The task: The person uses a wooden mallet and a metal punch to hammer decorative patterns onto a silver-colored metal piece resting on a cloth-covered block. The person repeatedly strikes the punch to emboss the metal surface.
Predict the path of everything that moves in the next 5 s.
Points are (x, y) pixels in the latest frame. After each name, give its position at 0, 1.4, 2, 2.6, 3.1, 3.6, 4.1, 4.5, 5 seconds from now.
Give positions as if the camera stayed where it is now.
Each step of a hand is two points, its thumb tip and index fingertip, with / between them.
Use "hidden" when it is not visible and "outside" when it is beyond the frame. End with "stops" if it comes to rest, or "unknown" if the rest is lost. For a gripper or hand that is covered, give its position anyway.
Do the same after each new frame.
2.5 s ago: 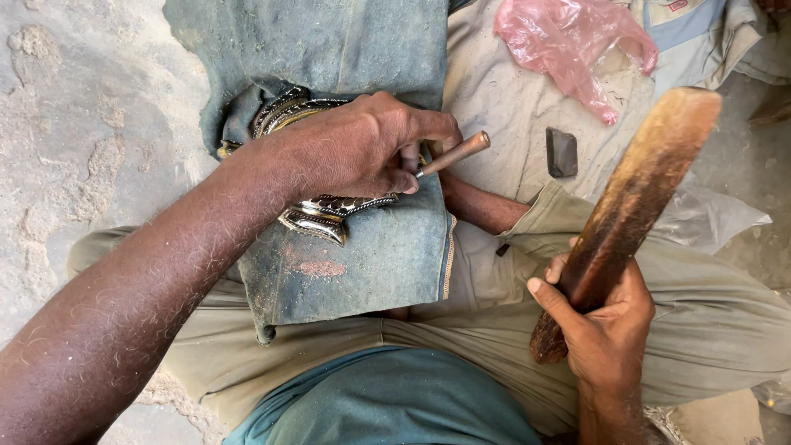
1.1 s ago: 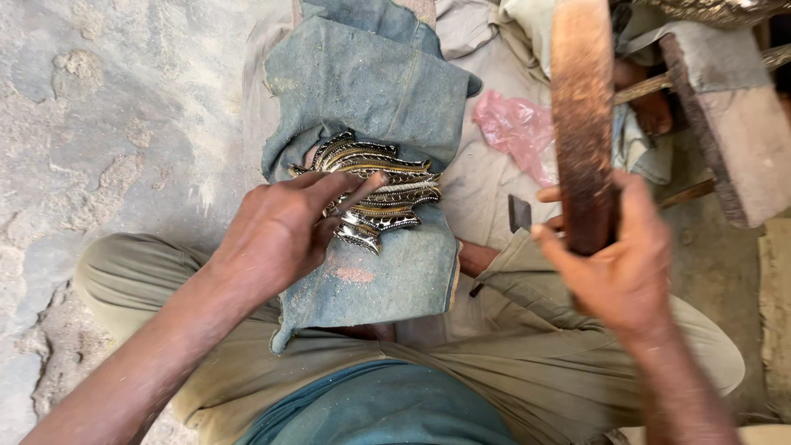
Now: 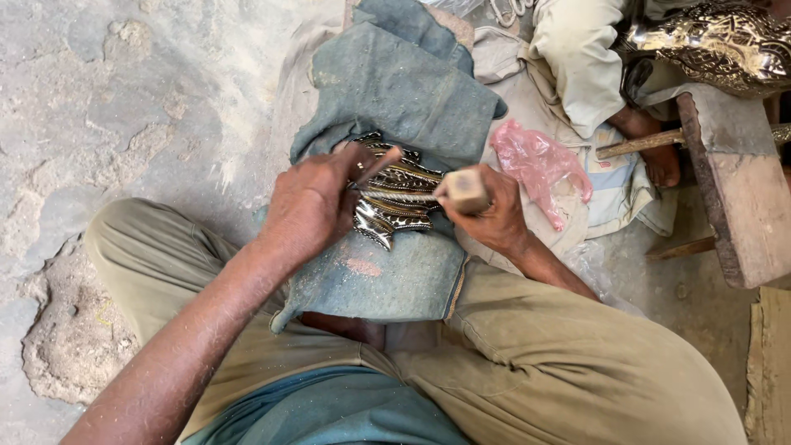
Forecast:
wooden mallet stick: (465, 192) (572, 150) (531, 231) (558, 225) (506, 229) (531, 219) (562, 218) (557, 226) (491, 237)
metal punch with copper-colored handle: (374, 169) (431, 188) (445, 216) (439, 215) (441, 209) (444, 208) (444, 203) (445, 209) (449, 210)
left hand: (367, 184)/(372, 156) (408, 213)/(415, 190) (419, 226)/(451, 203) (412, 225)/(447, 200) (409, 222)/(448, 203) (408, 223)/(447, 202) (415, 220)/(450, 196) (412, 229)/(447, 201) (420, 223)/(457, 201)
right hand: (443, 202)/(453, 189) (536, 178)/(577, 138) (487, 247)/(500, 237) (503, 240)/(515, 226) (501, 249)/(507, 232) (496, 250)/(502, 243) (497, 244)/(507, 237) (499, 249)/(509, 235) (500, 250)/(507, 234)

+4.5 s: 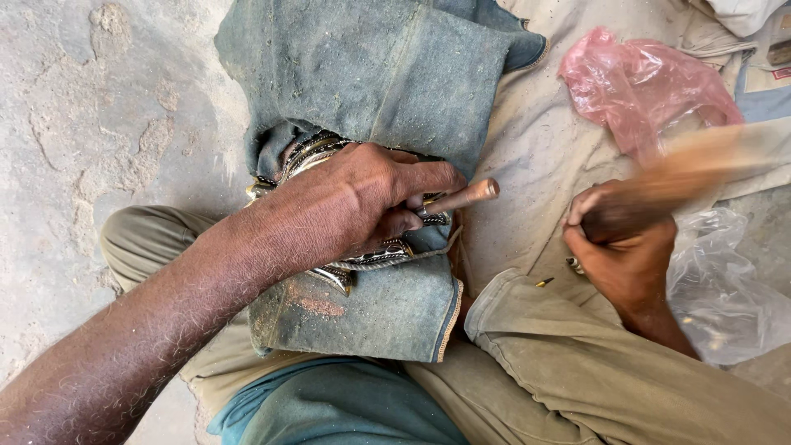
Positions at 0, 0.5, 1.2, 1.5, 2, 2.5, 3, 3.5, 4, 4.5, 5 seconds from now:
wooden mallet stick: (667, 188) (555, 205) (648, 171) (564, 194) (636, 163) (678, 179) (655, 159) (681, 125) (671, 131) (567, 166) (672, 136)
metal punch with copper-colored handle: (456, 199) (457, 206) (457, 204) (460, 200) (457, 199) (462, 186) (407, 132) (441, 139) (453, 154) stops
left hand: (411, 232)/(459, 186) (416, 229)/(468, 192) (415, 233)/(468, 192) (418, 232)/(479, 186) (417, 221)/(474, 180) (424, 212)/(473, 171) (394, 184)/(410, 138) (416, 185)/(445, 129) (424, 193)/(464, 134) (416, 193)/(462, 145) (423, 190)/(470, 138)
right hand: (565, 225)/(580, 204) (570, 220)/(578, 200) (568, 217)/(586, 204) (568, 219)/(581, 202) (564, 215)/(579, 199) (570, 207)/(589, 205) (587, 201)/(620, 165) (582, 218)/(599, 191) (597, 217)/(611, 191) (591, 218)/(595, 193) (578, 213)/(594, 190)

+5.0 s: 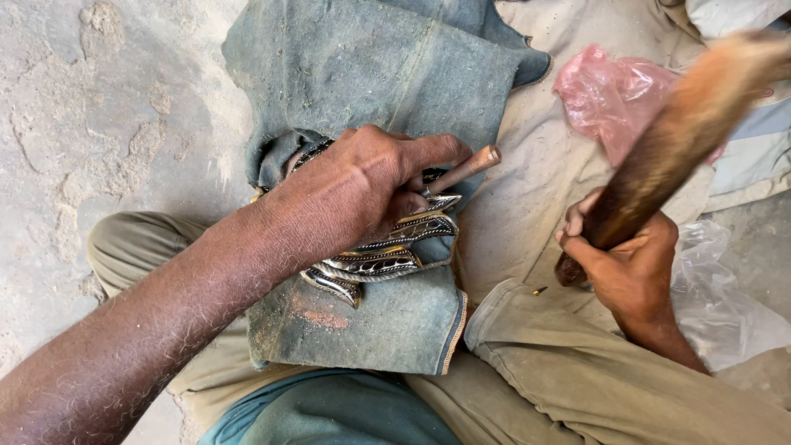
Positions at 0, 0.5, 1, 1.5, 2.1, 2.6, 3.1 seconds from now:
wooden mallet stick: (661, 158) (679, 177) (694, 182) (651, 189) (599, 216) (711, 189) (589, 211)
metal punch with copper-colored handle: (460, 172) (472, 169) (464, 172) (471, 196) (477, 210) (479, 204) (482, 203)
left hand: (428, 203)/(474, 155) (422, 207)/(475, 155) (444, 214)/(455, 174) (450, 220)/(473, 184) (451, 229)/(492, 192) (451, 225)/(492, 186) (450, 225)/(486, 188)
right hand: (573, 228)/(589, 207) (567, 231)/(591, 210) (605, 243)/(620, 224) (623, 235)/(652, 225) (645, 241)/(651, 225) (622, 240)/(633, 232) (616, 239)/(628, 223)

